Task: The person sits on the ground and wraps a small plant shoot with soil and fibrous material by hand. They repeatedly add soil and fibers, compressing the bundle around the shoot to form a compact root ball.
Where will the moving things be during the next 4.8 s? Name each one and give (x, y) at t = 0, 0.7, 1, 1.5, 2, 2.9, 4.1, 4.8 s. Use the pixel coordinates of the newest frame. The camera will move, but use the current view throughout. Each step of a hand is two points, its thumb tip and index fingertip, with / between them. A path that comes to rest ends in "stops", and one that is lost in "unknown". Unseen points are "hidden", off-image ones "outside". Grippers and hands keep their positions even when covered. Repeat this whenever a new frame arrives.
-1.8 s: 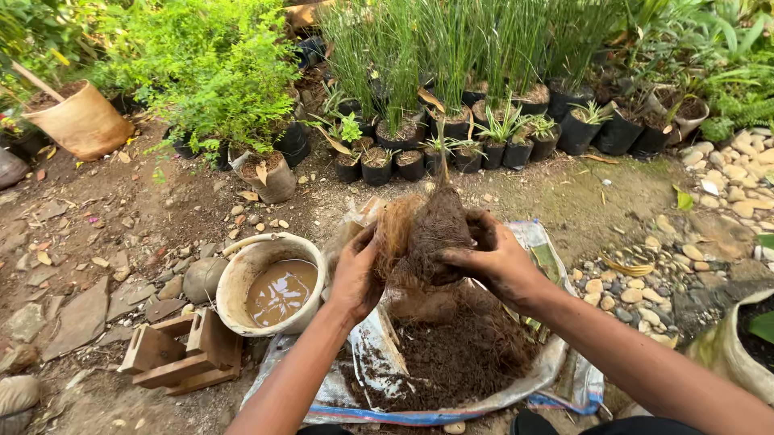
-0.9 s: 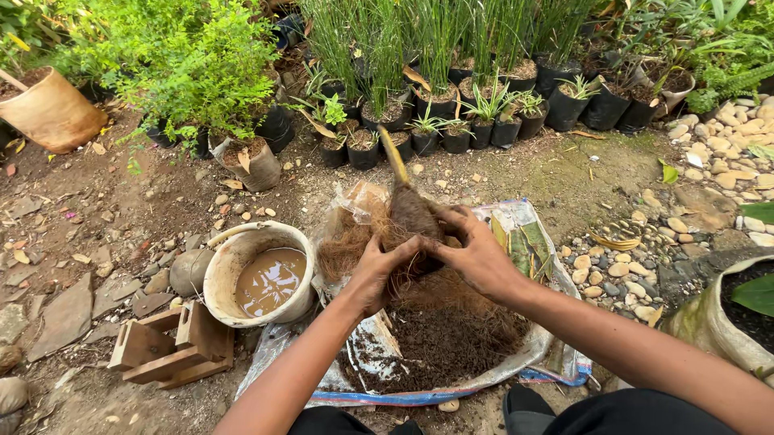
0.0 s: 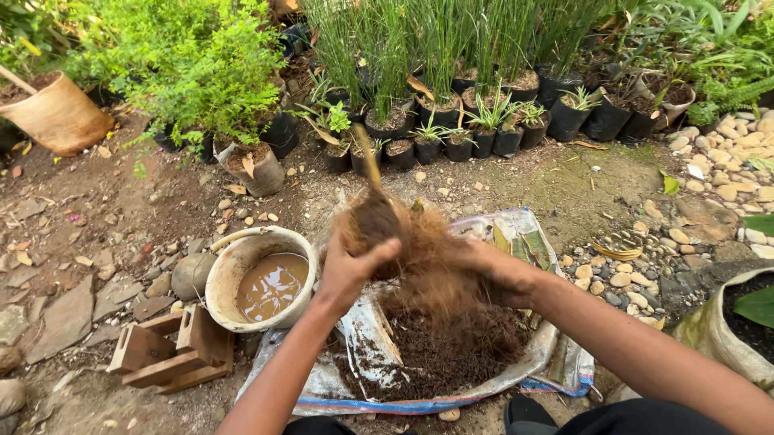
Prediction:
soil root ball with plant shoot: (377, 226) (427, 246) (411, 238) (420, 228) (403, 240) (399, 248) (408, 238) (403, 241)
wad of brown coconut fiber: (429, 260) (420, 254) (411, 256) (419, 235) (404, 248) (405, 257) (412, 243) (404, 245)
left hand: (398, 247)/(373, 214) (450, 291)/(408, 203) (432, 255)/(394, 206) (406, 236)/(385, 222) (392, 213)/(390, 215) (361, 208)/(366, 212) (380, 196)/(385, 193) (362, 194)/(379, 197)
right hand: (448, 255)/(434, 246) (431, 251)/(429, 234) (439, 235)/(432, 230) (415, 262)/(443, 201) (419, 246)/(428, 221) (437, 231)/(409, 209) (441, 209)/(413, 218) (424, 214)/(411, 209)

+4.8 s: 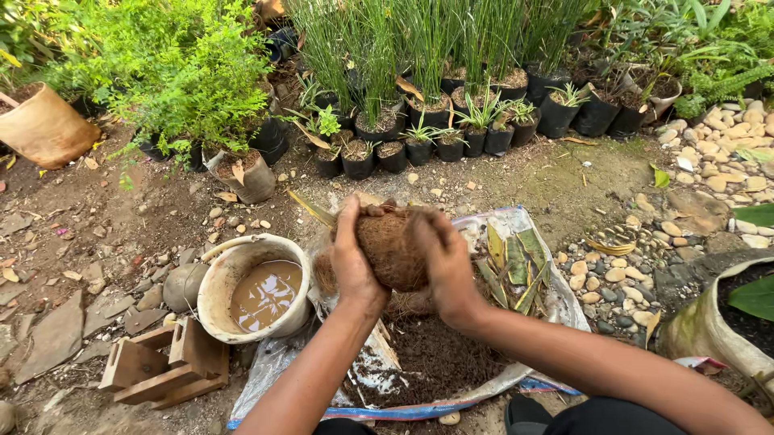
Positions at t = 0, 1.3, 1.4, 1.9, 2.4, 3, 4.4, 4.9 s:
soil root ball with plant shoot: (393, 248) (395, 244) (392, 242) (396, 245) (411, 263) (377, 243) (464, 257) (452, 254)
wad of brown coconut fiber: (394, 251) (396, 247) (394, 244) (398, 248) (420, 271) (384, 246) hidden hidden
left hand: (349, 201)/(367, 203) (350, 207)/(360, 210) (341, 208)/(356, 211) (370, 215)/(377, 210) (424, 255)/(423, 247) (329, 204)/(339, 209) (476, 257)/(455, 249) (458, 257)/(439, 249)
right hand: (413, 220)/(400, 213) (455, 209)/(424, 186) (452, 218)/(437, 170) (430, 233)/(408, 211) (433, 225)/(406, 230) (442, 214)/(429, 183) (467, 259)/(464, 243) (459, 272)/(468, 230)

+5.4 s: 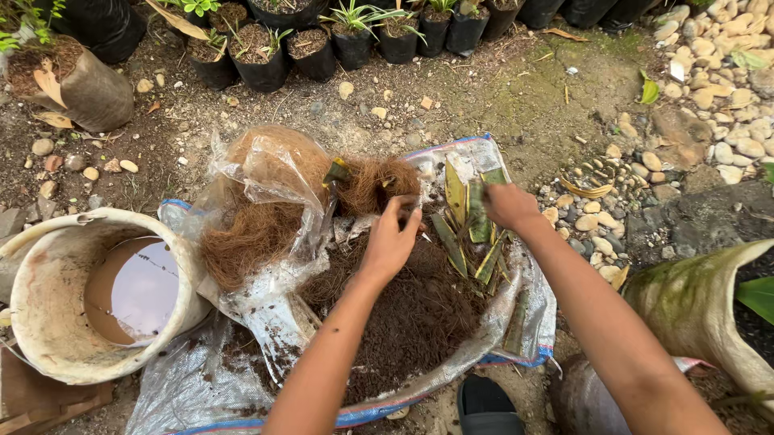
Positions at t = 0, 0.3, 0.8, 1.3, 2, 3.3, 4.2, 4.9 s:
yellow-edged snake plant cutting: (496, 205) (498, 214) (491, 225) (457, 301) (339, 320) (325, 322) (329, 358) (331, 356)
left hand: (419, 210)/(413, 200) (413, 249)/(405, 242) (339, 383)/(338, 372) (369, 341)/(364, 313) (343, 318)/(339, 304) (324, 317)/(322, 313) (332, 359)/(329, 342) (333, 357)/(324, 341)
right hand: (486, 201)/(491, 201) (496, 243)/(521, 208) (501, 253)/(516, 222) (481, 295)/(464, 303) (422, 343)/(413, 314) (452, 336)/(432, 323) (384, 306)/(374, 288) (391, 328)/(391, 291)

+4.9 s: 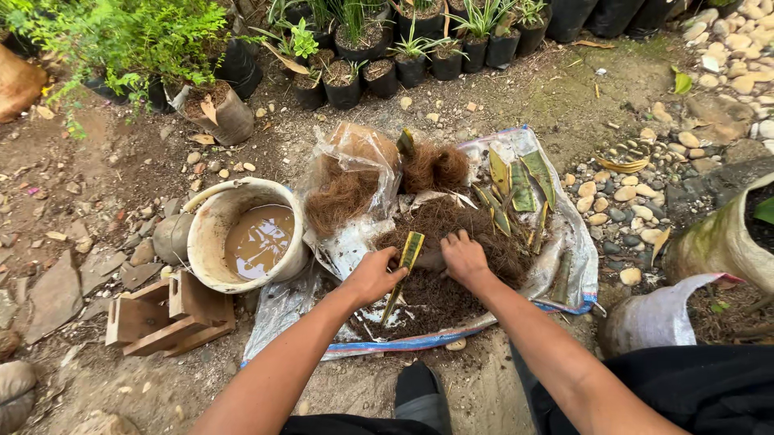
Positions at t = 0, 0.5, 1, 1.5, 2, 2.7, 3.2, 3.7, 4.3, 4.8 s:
yellow-edged snake plant cutting: (404, 272) (402, 234) (399, 239) (399, 240) (401, 245) (393, 242) (398, 243) (394, 241) (397, 240) (416, 275)
clump of dark wet soil: hidden hidden hidden (437, 254) (441, 262) (436, 273) (419, 286) (411, 285) (407, 298) (419, 303)
left hand: (406, 270)/(398, 264) (402, 233)/(398, 227) (401, 240)/(396, 233) (400, 241)/(397, 235) (402, 243)/(394, 233) (395, 241)/(387, 237) (399, 244)/(395, 241) (397, 240)/(390, 237) (398, 241)/(392, 238) (410, 290)/(405, 278)
right hand: (448, 277)/(447, 246) (448, 271)/(439, 255) (443, 265)/(451, 247) (433, 255)/(448, 255) (436, 242)/(444, 238) (423, 290)/(426, 268) (414, 303)/(409, 271) (420, 294)/(404, 269) (397, 309)/(406, 290) (401, 305)/(405, 277)

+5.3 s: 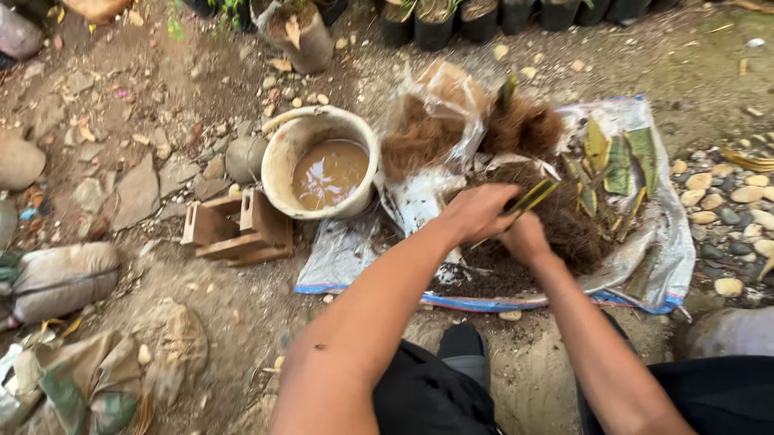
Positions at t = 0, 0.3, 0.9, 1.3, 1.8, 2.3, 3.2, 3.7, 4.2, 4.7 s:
yellow-edged snake plant cutting: (526, 203) (533, 176) (552, 168) (604, 136) (520, 156) (490, 161) (522, 158) (473, 158) (477, 149) (464, 153)
clump of dark wet soil: hidden hidden hidden hidden hidden (522, 215) (518, 224) (504, 211) (495, 203) (482, 204)
left hand: (517, 215)/(515, 201) (520, 193)/(513, 185) (527, 187)/(528, 176) (577, 163)/(584, 144) (516, 169)/(511, 167) (490, 165)/(481, 152) (525, 162)/(511, 156) (475, 157)/(468, 148) (493, 162)/(454, 146) (479, 165)/(478, 170)
right hand: (489, 231)/(497, 217) (501, 224)/(495, 211) (489, 250)/(486, 234) (484, 274)/(486, 263) (495, 236)/(495, 217) (518, 204)/(508, 191) (507, 206)/(497, 202) (511, 192)/(487, 188) (484, 206)/(479, 188) (492, 188)/(476, 184)

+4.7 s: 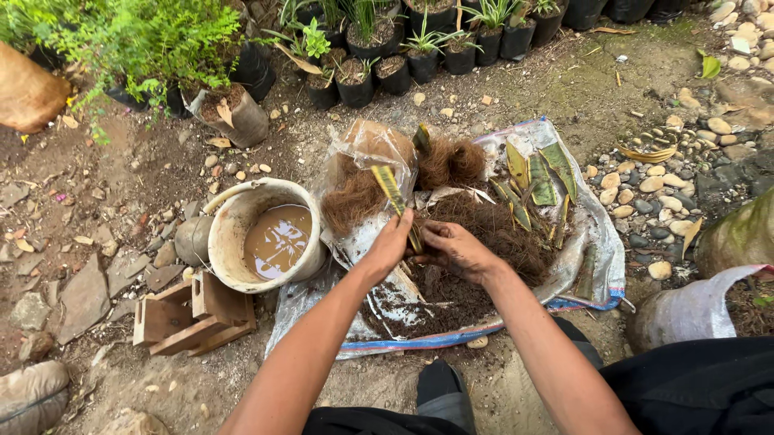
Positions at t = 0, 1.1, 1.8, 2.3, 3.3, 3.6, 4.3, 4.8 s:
yellow-edged snake plant cutting: (395, 203) (388, 178) (367, 180) (417, 181) (426, 195) (423, 198) (429, 181) (422, 207)
clump of dark wet soil: (422, 245) (419, 237) (419, 223) hidden hidden hidden hidden hidden
left hand: (410, 211)/(414, 214) (419, 210)/(426, 202) (412, 214)/(420, 209) (426, 216)/(418, 239) (426, 228)/(418, 248) (423, 231)/(414, 253) (430, 220)/(421, 237) (454, 231)/(457, 252)
right hand: (424, 230)/(412, 228) (432, 225)/(415, 227) (413, 237)/(418, 211) (456, 265)/(464, 245) (451, 275)/(451, 257) (462, 275)/(454, 259) (456, 274)/(465, 254) (455, 263)/(455, 245)

